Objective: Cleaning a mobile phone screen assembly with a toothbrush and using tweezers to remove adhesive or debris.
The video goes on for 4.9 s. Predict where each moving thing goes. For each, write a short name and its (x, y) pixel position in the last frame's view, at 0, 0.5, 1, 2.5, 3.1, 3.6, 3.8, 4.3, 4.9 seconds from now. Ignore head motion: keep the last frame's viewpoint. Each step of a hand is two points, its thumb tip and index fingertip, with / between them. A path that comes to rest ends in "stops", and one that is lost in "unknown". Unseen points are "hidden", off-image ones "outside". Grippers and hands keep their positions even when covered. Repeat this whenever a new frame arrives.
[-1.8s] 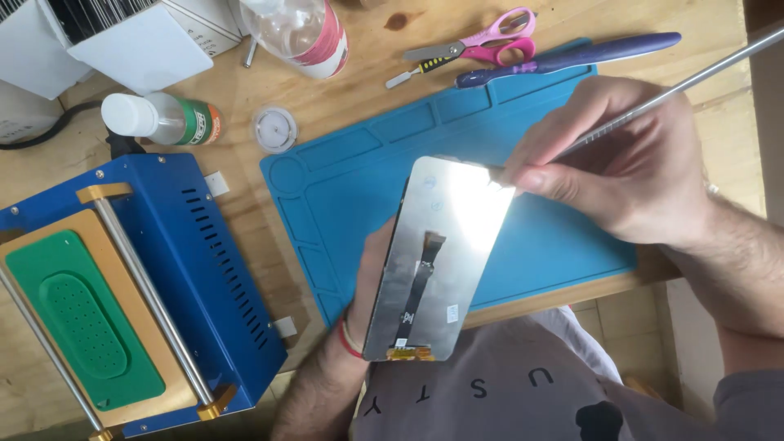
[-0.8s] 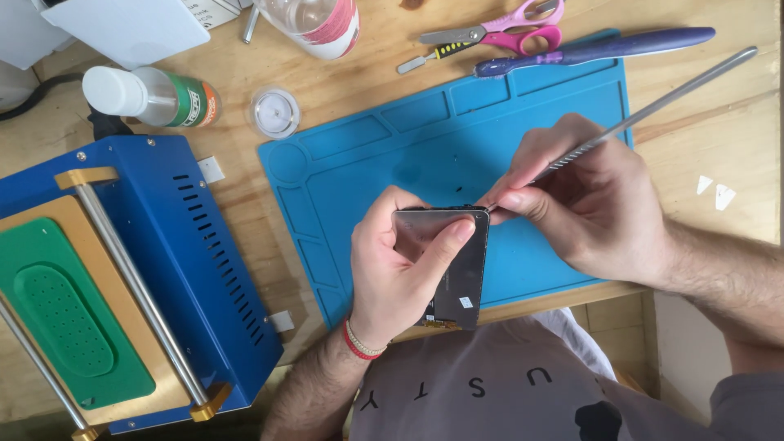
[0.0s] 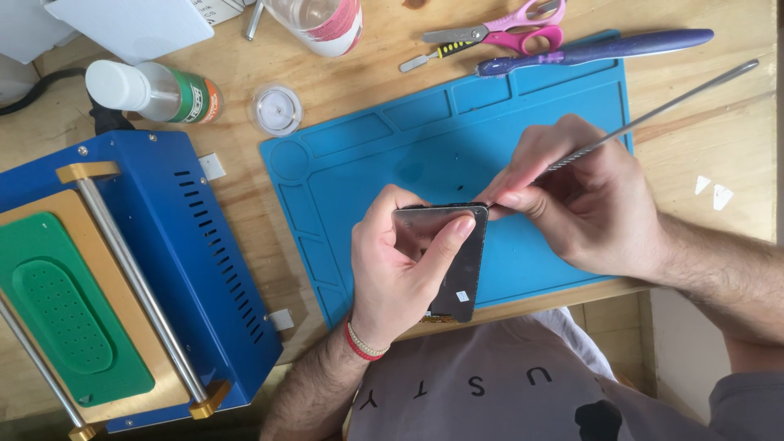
long silver metal scalpel tool: (622, 131) (615, 127) (613, 122) (606, 125) (560, 123) (594, 107) (593, 112) (591, 114) (595, 108)
right hand: (504, 196)/(509, 187) (505, 195)/(509, 186) (508, 197)/(514, 184) (504, 199)/(516, 186) (493, 211)/(504, 199) (505, 198)/(517, 180) (503, 201)/(514, 184) (499, 200)/(511, 187) (501, 193)/(514, 177)

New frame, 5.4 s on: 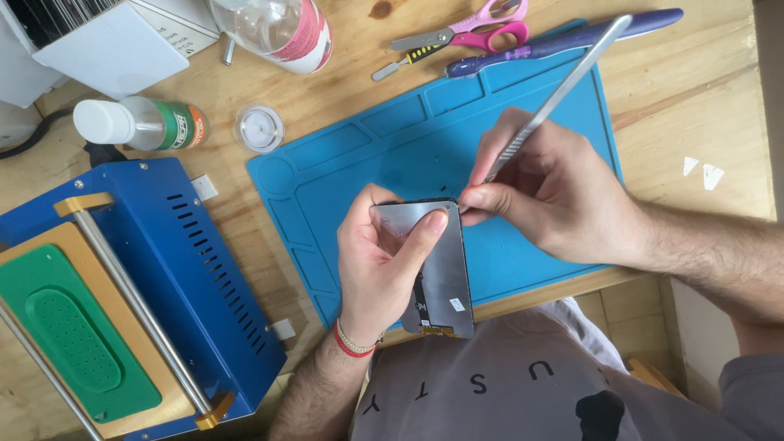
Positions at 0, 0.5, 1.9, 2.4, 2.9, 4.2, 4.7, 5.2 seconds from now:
long silver metal scalpel tool: (544, 113) (566, 105) (543, 191) (572, 166) (556, 110) (543, 135) (547, 132) (540, 129)
left hand: (441, 218)/(406, 223) (446, 222)/(411, 223) (437, 221)/(404, 226) (431, 217)/(399, 216) (424, 211)/(398, 210) (423, 207)/(397, 208) (424, 209)/(395, 214) (423, 209)/(391, 219)
right hand: (468, 196)/(479, 182) (477, 184)/(488, 166) (463, 209)/(471, 181) (496, 152)/(464, 118) (480, 188)/(480, 169) (465, 200)/(474, 188) stops

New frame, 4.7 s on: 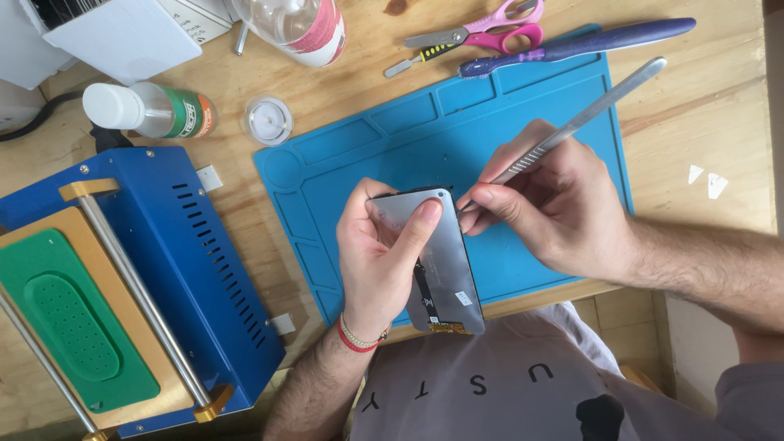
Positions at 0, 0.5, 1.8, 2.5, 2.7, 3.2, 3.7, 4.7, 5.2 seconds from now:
long silver metal scalpel tool: (562, 134) (555, 130) (566, 140) (557, 149) (569, 141) (564, 146) (567, 141) (573, 130) (558, 138)

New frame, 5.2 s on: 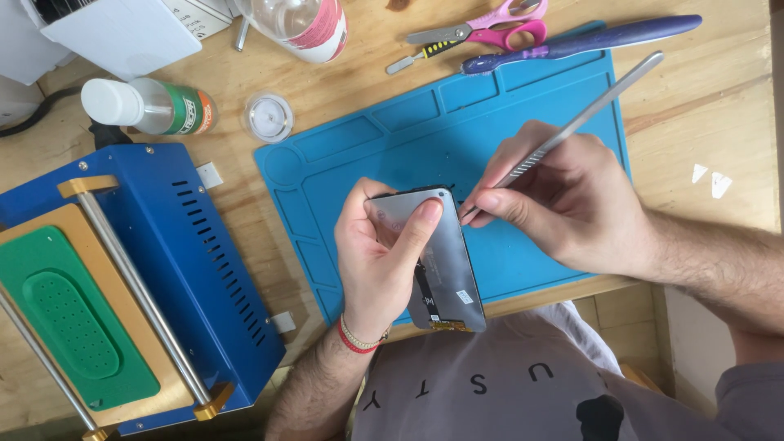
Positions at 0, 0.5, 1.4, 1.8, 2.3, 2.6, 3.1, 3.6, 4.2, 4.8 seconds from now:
phone screen assembly: (429, 258) (427, 260) (430, 266) (428, 267) (431, 271) (432, 274) (431, 274) (432, 272) (425, 271) (423, 257)
long silver metal scalpel tool: (562, 136) (536, 134) (551, 136) (521, 155) (551, 131) (543, 136) (534, 138) (529, 140) (540, 123) (509, 155)
left hand: (435, 206)/(404, 210) (442, 210)/(407, 214) (440, 208)/(410, 207) (435, 207)/(409, 200) (438, 206)/(414, 200) (441, 207)/(417, 201) (443, 208)/(421, 203) (443, 209)/(417, 204) (430, 205)/(410, 202) (435, 215)/(405, 212)
right hand: (485, 201)/(488, 191) (474, 215)/(479, 207) (482, 208)/(487, 196) (474, 227)/(476, 218) (484, 207)/(486, 192) (482, 213)/(480, 200) (478, 216)/(478, 206) (476, 218)/(476, 211) (496, 200)/(495, 193) (463, 240)/(520, 203)

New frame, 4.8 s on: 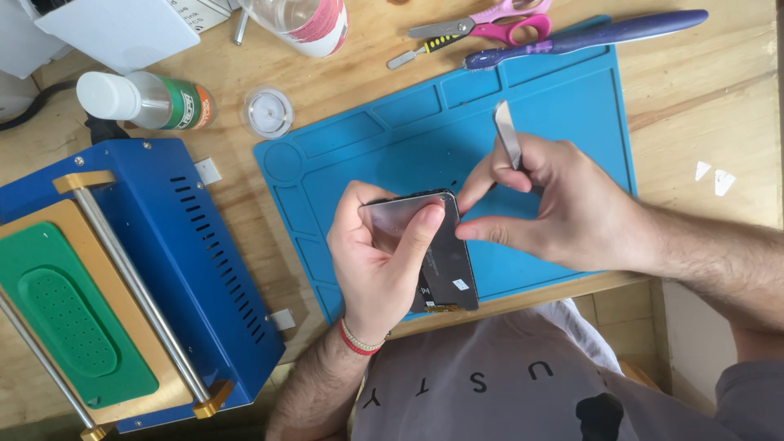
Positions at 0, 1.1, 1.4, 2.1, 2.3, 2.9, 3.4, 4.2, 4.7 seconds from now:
phone screen assembly: (424, 252) (427, 249) (427, 248) (425, 261) (424, 263) (446, 218) (425, 233) (423, 237) (421, 237)
long silver metal scalpel tool: (511, 149) (513, 179) (513, 172) (534, 137) (536, 128) (584, 87) (577, 106) (579, 145) (576, 149)
left hand: (435, 210)/(406, 207) (442, 212)/(409, 210) (445, 211)/(412, 211) (431, 202)/(407, 195) (430, 201)/(407, 193) (424, 204)/(393, 155) (431, 213)/(418, 182) (433, 212)/(411, 186) (430, 208)/(410, 184)
right hand: (464, 235)/(522, 198) (473, 222)/(473, 217) (477, 222)/(474, 216) (472, 195)/(484, 180) (502, 167)/(558, 173) (562, 105)/(504, 151) (501, 182)/(502, 163) (480, 221)/(488, 203) (477, 222)/(483, 203)

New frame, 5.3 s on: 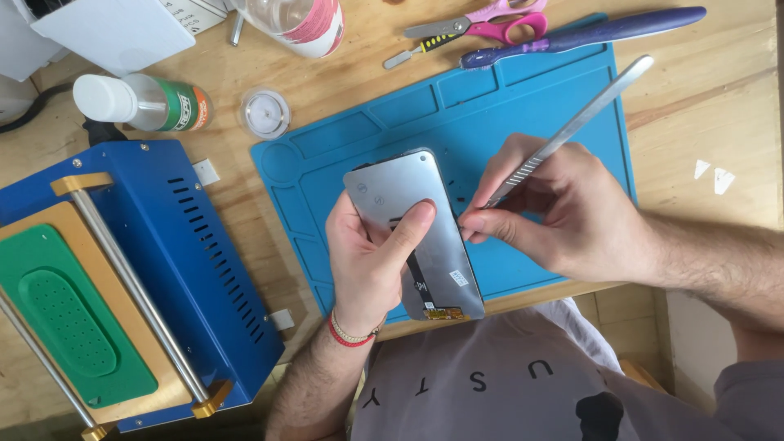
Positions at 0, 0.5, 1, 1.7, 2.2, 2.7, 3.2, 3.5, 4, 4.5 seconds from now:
phone screen assembly: (416, 235) (405, 231) (396, 229) (411, 197) (412, 200) (410, 199) stops
long silver metal scalpel tool: (556, 142) (543, 164) (560, 142) (590, 117) (588, 129) (580, 132) (563, 137) (569, 127) (554, 139) (547, 145)
left hand: (426, 209)/(404, 187) (413, 203)/(392, 179) (394, 199)/(373, 181) (455, 219)/(398, 154) (458, 225)/(402, 162) (455, 218)/(396, 161) (452, 216)/(392, 158) (457, 218)/(399, 158) (450, 215)/(393, 153) (448, 214)/(395, 156)
right hand: (469, 229)/(479, 210) (467, 242)/(472, 228) (472, 233)/(477, 211) (493, 189)/(490, 181) (484, 201)/(491, 186) (480, 204)/(484, 191) (477, 209)/(477, 201) (480, 206)/(478, 198) (476, 212)/(473, 205) (470, 222)/(471, 217)

